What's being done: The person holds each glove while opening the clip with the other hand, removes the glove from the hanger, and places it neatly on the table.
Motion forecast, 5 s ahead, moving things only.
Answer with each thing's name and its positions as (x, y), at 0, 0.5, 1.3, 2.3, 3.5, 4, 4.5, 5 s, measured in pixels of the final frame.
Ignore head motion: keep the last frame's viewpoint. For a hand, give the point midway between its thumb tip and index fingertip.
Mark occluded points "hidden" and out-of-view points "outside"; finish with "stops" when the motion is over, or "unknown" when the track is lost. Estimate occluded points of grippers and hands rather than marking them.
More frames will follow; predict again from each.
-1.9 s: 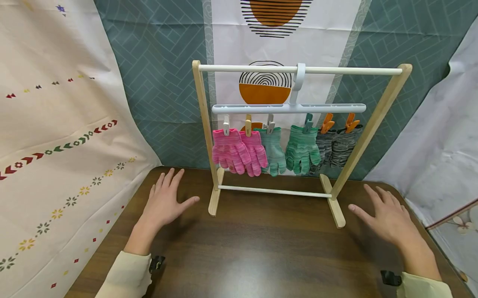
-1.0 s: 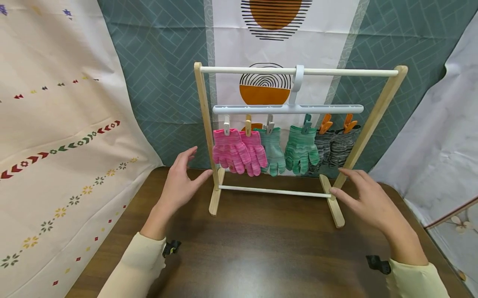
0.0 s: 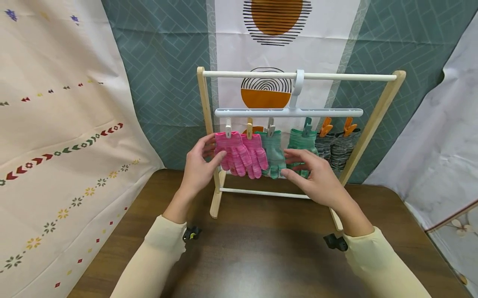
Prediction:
pink knit glove: (232, 153) (233, 155) (231, 164) (233, 173) (226, 181) (206, 181) (186, 178) (173, 180)
left hand: (219, 143) (222, 144) (226, 150) (227, 159) (219, 169) (198, 169) (178, 167) (165, 167)
right hand: (281, 162) (254, 150) (235, 136) (228, 135) stops

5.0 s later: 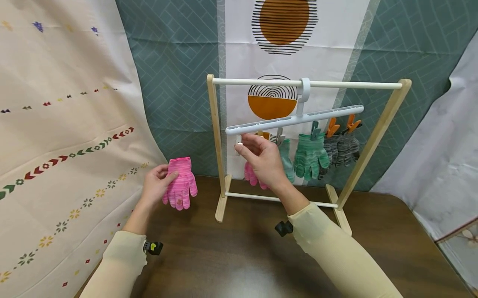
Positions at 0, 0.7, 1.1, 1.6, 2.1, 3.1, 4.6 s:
pink knit glove: (180, 183) (174, 188) (173, 194) (174, 196) (173, 195) (162, 201) (162, 201)
left hand: (173, 170) (168, 176) (167, 182) (168, 185) (166, 183) (167, 174) (193, 169)
right hand: (235, 142) (235, 143) (235, 144) (236, 144) (236, 144) (244, 147) (272, 162)

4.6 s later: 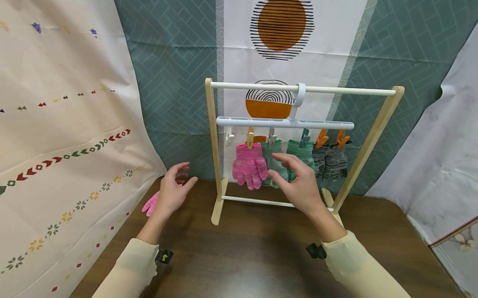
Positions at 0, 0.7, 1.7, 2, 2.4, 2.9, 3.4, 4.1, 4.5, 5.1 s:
pink knit glove: (249, 166) (249, 166) (249, 166) (246, 172) (244, 179) (240, 187) (240, 189) (241, 190) (242, 188) (238, 191)
left hand: (190, 171) (217, 168) (243, 155) (245, 158) (245, 162) (247, 167) (247, 168) (246, 170) (245, 170) (242, 173)
right hand: (269, 165) (277, 166) (268, 157) (261, 153) (255, 148) (253, 142) stops

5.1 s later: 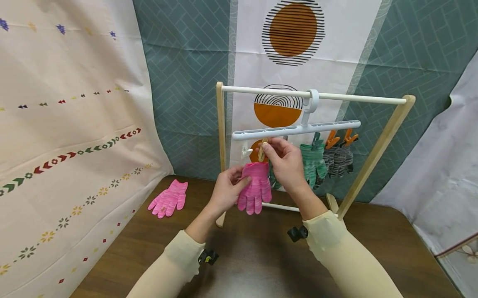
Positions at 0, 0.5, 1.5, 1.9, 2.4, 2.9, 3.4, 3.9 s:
pink knit glove: (255, 187) (249, 189) (234, 188) (225, 187) (219, 187) (212, 187) (206, 188) (202, 187)
left hand: (249, 174) (243, 177) (227, 176) (219, 175) (211, 174) (205, 174) (199, 173) (196, 173)
right hand: (260, 143) (261, 141) (261, 140) (261, 142) (262, 144) (266, 149) (269, 159) (276, 170)

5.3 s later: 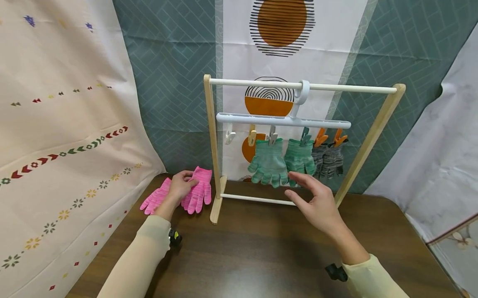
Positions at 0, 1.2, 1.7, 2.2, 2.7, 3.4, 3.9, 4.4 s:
pink knit glove: (199, 190) (201, 196) (194, 203) stops
left hand: (194, 177) (193, 184) (191, 183) (190, 178) (191, 173) (206, 170) (225, 166) (243, 160)
right hand: (286, 184) (294, 187) (295, 185) (296, 177) (296, 170) (291, 158) (286, 149) (282, 143)

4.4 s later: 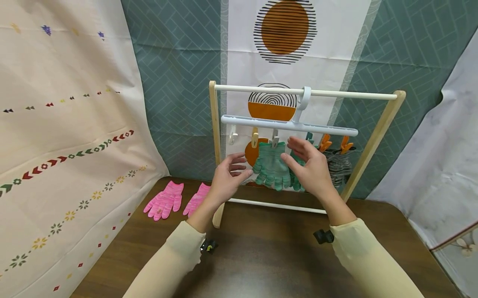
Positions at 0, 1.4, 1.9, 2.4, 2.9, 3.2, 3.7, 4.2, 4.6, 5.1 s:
light green knit glove: (272, 166) (272, 170) (272, 174) (271, 176) (270, 178) (269, 178) (268, 180) (263, 184) (257, 186) (245, 190)
left hand: (246, 163) (265, 161) (267, 165) (265, 166) (264, 166) (264, 167) (263, 169) (258, 173) (253, 175) (240, 179)
right hand: (285, 147) (275, 135) stops

